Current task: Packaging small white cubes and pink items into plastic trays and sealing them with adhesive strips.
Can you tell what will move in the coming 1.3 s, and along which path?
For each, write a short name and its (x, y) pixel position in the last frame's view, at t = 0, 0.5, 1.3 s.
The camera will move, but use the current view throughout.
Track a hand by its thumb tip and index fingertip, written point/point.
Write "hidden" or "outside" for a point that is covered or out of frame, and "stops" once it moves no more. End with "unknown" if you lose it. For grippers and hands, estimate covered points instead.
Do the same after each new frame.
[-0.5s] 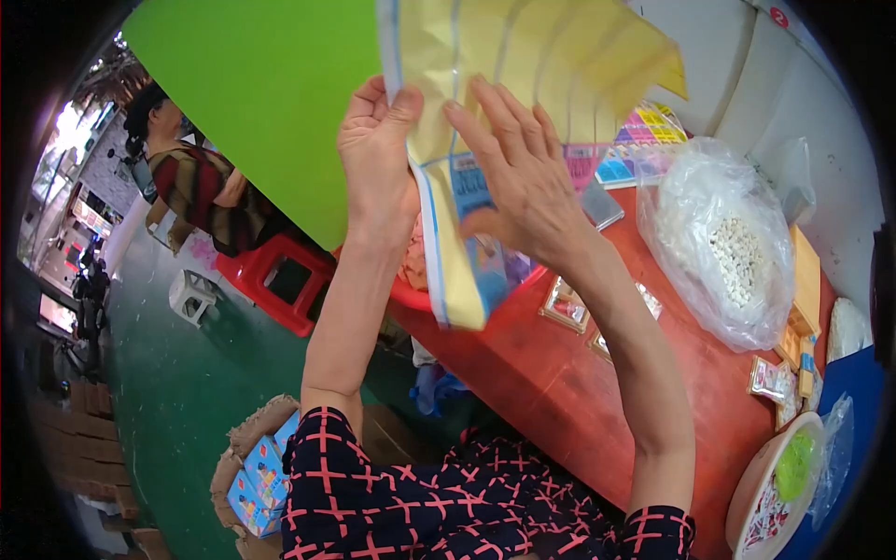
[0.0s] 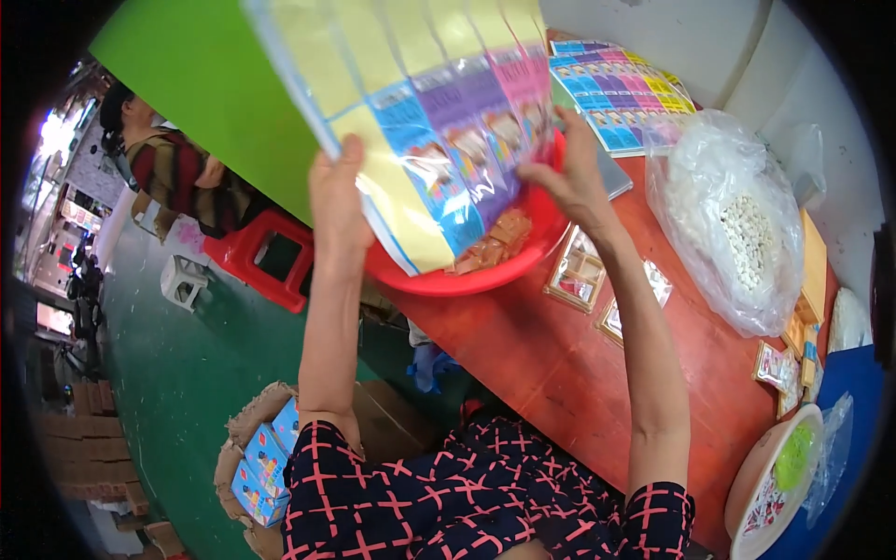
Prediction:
yellow sticker sheet with colourful labels: (427, 98) (502, 100) outside
left hand: (355, 136)/(367, 126) (524, 226)/(508, 187) outside
right hand: (524, 168)/(561, 108) (677, 202)/(675, 176) outside

